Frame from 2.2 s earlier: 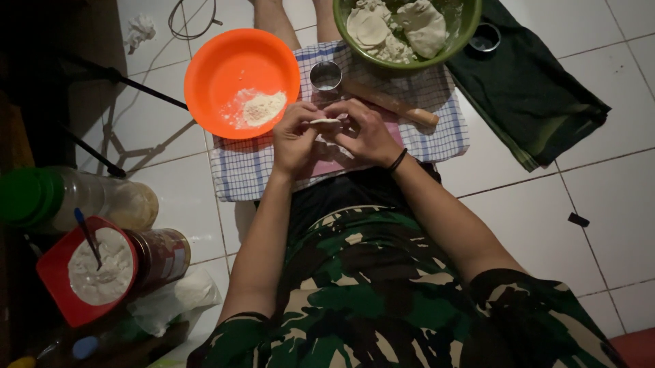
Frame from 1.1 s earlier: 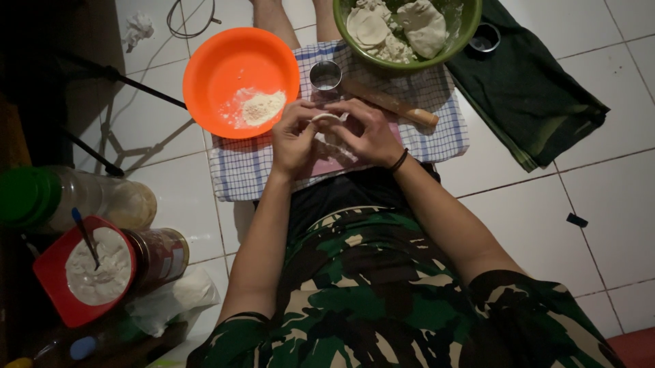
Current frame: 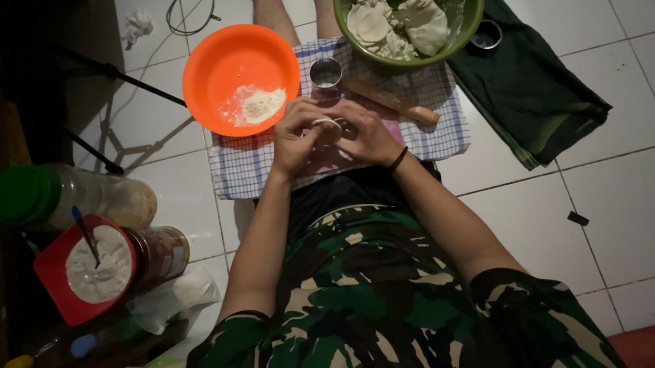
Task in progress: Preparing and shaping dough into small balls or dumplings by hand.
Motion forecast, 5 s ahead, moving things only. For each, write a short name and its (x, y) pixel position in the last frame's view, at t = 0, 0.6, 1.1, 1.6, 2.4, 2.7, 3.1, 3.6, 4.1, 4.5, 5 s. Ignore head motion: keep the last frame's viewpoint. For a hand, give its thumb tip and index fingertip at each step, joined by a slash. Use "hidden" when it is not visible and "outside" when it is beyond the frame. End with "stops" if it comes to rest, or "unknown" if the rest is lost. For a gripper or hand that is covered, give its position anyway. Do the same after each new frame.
left hand: (334, 125)/(330, 120) (335, 122)/(329, 116) (329, 120)/(324, 119) (333, 122)/(328, 118) (333, 124)/(325, 107) (334, 124)/(327, 120) (334, 127)/(324, 104) (324, 115)/(322, 115) (334, 129)/(326, 112) (328, 120)/(324, 114) (334, 126)/(323, 106)
right hand: (332, 136)/(323, 116) (340, 127)/(330, 118) (339, 126)/(330, 119) (337, 128)/(332, 121) (340, 126)/(334, 118) (335, 132)/(327, 120) (343, 130)/(332, 123) (329, 129)/(325, 116) (338, 124)/(333, 126) (335, 126)/(330, 110) (337, 116)/(335, 117)

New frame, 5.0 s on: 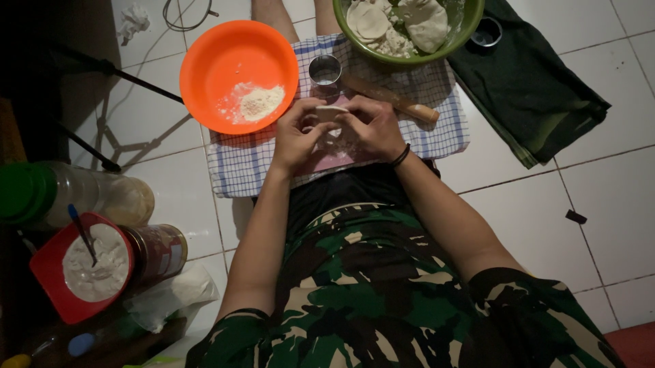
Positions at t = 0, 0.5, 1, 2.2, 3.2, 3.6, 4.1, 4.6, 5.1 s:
left hand: (335, 124)/(324, 104) (338, 125)/(327, 105) (325, 111)/(323, 104) (324, 115)/(322, 111) (327, 113)/(325, 104) (328, 116)/(326, 108) (327, 112)/(325, 105) (319, 110)/(318, 107) (325, 113)/(322, 106)
right hand: (338, 114)/(336, 114) (339, 112)/(338, 111) (337, 111)/(336, 105) (338, 107)/(339, 104) (337, 112)/(335, 92) (338, 111)/(334, 106) (340, 109)/(337, 100) (336, 116)/(335, 111) (334, 111)/(330, 97)

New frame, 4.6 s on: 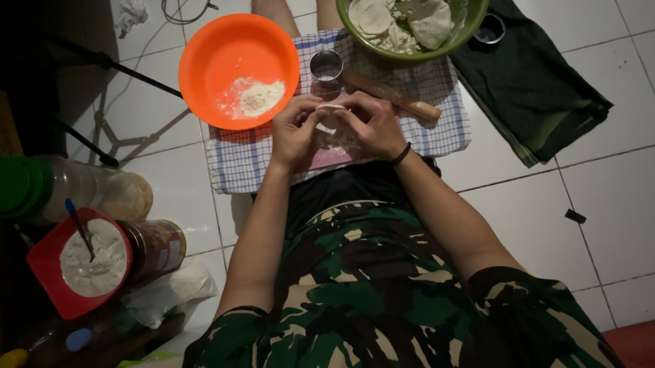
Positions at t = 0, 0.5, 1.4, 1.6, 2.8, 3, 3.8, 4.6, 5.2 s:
left hand: (320, 107)/(319, 104) (326, 110)/(322, 103) (331, 114)/(329, 107) (323, 108)/(324, 102) (324, 109)/(322, 102) (324, 110)/(322, 103) (321, 107)/(318, 100) (337, 119)/(333, 107) (330, 112)/(331, 108)
right hand: (337, 113)/(336, 108) (336, 108)/(331, 94) (339, 108)/(339, 100) (338, 110)/(336, 107) (334, 114)/(333, 103) (336, 113)/(337, 108) (334, 115)/(334, 104) (341, 109)/(338, 104) (333, 113)/(331, 102)

